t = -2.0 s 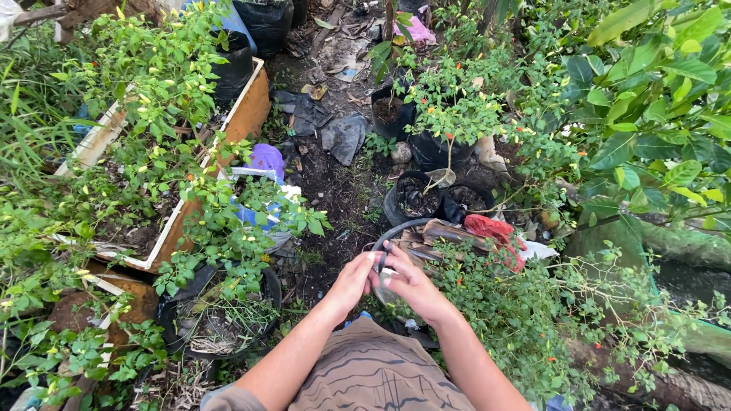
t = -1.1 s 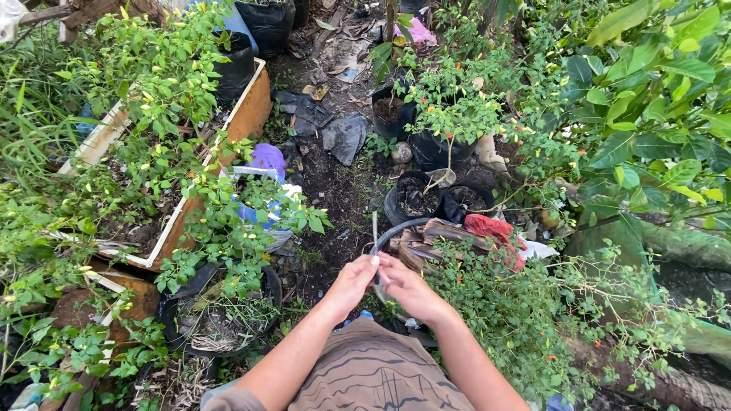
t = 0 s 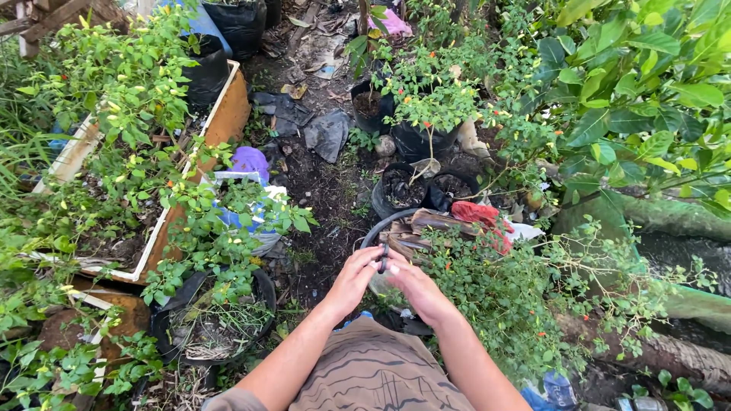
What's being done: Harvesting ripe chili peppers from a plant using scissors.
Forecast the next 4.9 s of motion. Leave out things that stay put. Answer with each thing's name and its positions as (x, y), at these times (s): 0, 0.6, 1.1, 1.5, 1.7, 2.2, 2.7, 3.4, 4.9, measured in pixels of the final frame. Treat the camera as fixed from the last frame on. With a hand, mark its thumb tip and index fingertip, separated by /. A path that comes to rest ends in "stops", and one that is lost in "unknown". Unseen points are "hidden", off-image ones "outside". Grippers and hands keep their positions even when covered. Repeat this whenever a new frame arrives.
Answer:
black-handled scissors: (384, 256) (390, 245) (413, 246) (416, 258) (417, 258) (406, 259) (395, 263) (395, 259) (354, 168)
left hand: (375, 266)/(382, 252) (381, 271)/(383, 257) (381, 275)/(386, 268) (386, 278)/(392, 268) (386, 276)/(390, 270) (384, 276)/(388, 255) (389, 281)/(389, 252) (391, 282)/(386, 249) (351, 175)/(354, 170)
right hand: (394, 268)/(377, 265) (395, 261)/(388, 246) (401, 257)/(383, 248) (401, 259)/(389, 255) (399, 263)/(388, 261) (395, 266)/(390, 261) (389, 270)/(384, 256) (388, 272)/(385, 269) (346, 188)/(342, 180)

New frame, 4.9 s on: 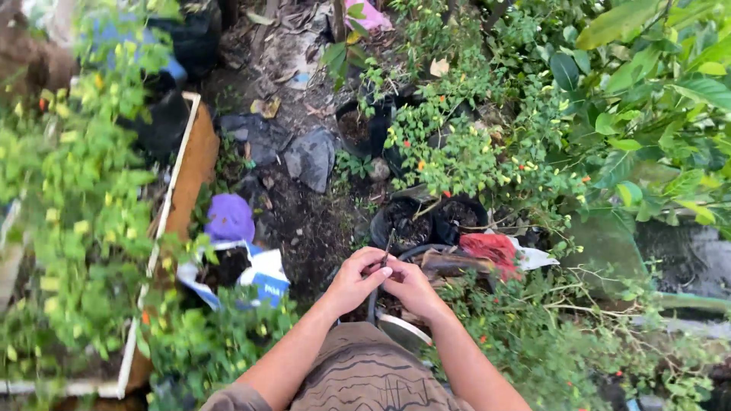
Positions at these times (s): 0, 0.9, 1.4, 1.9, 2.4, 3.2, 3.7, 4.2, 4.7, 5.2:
black-handled scissors: (386, 256) (382, 196) (417, 184) (453, 176) (467, 157) (454, 156) (451, 167) (452, 154) (456, 144) (460, 168)
left hand: (387, 272)/(388, 260) (382, 216)/(387, 198) (417, 194)/(425, 179) (448, 156)/(452, 157) (475, 141)/(480, 136) (455, 139)/(454, 138) (449, 142)/(451, 140) (451, 132)/(457, 120) (448, 136)/(446, 123) (445, 143)/(449, 132)
right hand: (378, 279)/(371, 267) (373, 221)/(370, 217) (405, 205)/(402, 195) (441, 180)/(438, 181) (454, 162)/(446, 168) (446, 161)/(438, 170) (447, 174)/(440, 185) (446, 163)/(443, 170) (450, 152)/(447, 162) (457, 179)/(453, 187)

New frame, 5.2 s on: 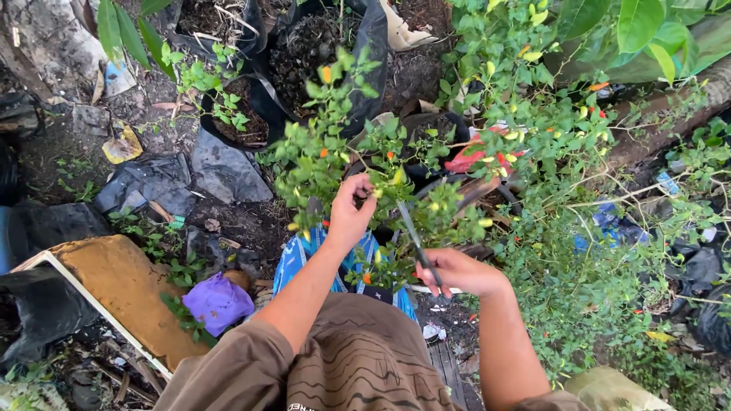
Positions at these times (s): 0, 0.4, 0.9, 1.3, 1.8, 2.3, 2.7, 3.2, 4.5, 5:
black-handled scissors: (416, 243) (424, 232) (414, 232) stops
left hand: (375, 200)/(370, 181) (386, 196)/(398, 182) (389, 189)/(397, 182) (400, 196)/(394, 187) (392, 194)/(393, 192) stops
right hand: (422, 275)/(421, 278) (420, 262)/(418, 265) (409, 260)/(409, 264) (413, 258)/(414, 265) (413, 250)/(414, 258) (418, 256)/(416, 262) stops

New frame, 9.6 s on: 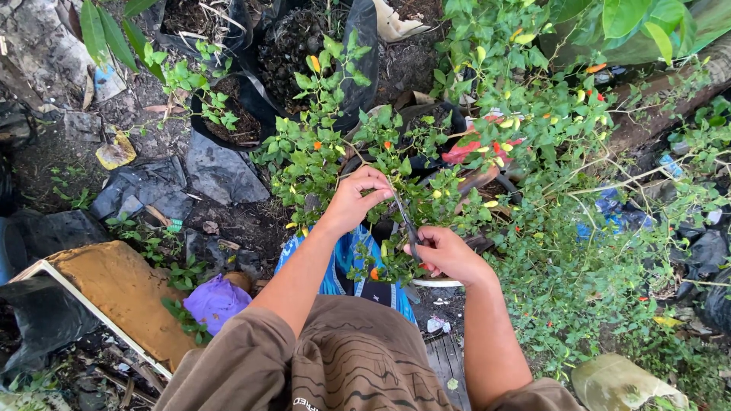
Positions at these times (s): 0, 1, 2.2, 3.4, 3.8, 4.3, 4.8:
black-handled scissors: (408, 221) (415, 224) (412, 216) (415, 215) (416, 218) (416, 214) (375, 219)
ripe red-orange chili pepper: (387, 144) (387, 144) (387, 144) (387, 144) (387, 144) (368, 149) (349, 154)
left hand: (390, 195)/(391, 192) (389, 179)/(386, 164) (381, 185)/(384, 170) (385, 183)/(380, 170) (366, 133)/(377, 127) (382, 147)/(385, 142) (353, 168)/(353, 158)
right hand: (405, 250)/(420, 256) (408, 244)/(410, 248) (399, 235)/(401, 231) (401, 237)/(402, 232) (403, 237)/(405, 231) (402, 236)/(403, 231) (369, 244)/(374, 251)

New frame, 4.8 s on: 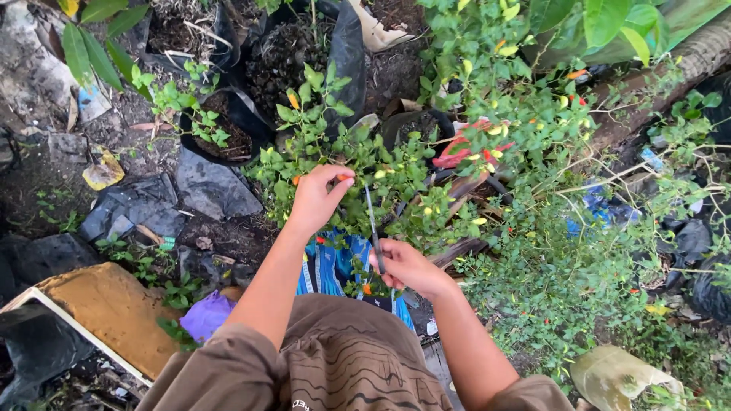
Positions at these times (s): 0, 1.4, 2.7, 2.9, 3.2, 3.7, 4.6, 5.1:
black-handled scissors: (375, 234) (362, 227) (372, 219) (371, 223) (348, 261) (298, 322) outside (93, 401)
ripe red-orange chili pepper: (344, 177) (333, 182) (328, 193) (317, 224) (242, 391) outside outside outside
left hand: (350, 183)/(350, 173) (339, 183)/(342, 182) (332, 196)/(332, 189) (328, 206)/(328, 199) (289, 254)/(302, 241) (247, 364)/(253, 341) outside outside
right hand: (370, 260)/(375, 266) (362, 249)/(366, 260) (368, 237)/(372, 251) (362, 253)/(365, 257) (343, 297)/(337, 277) (301, 367)/(296, 322) outside outside/(101, 410)

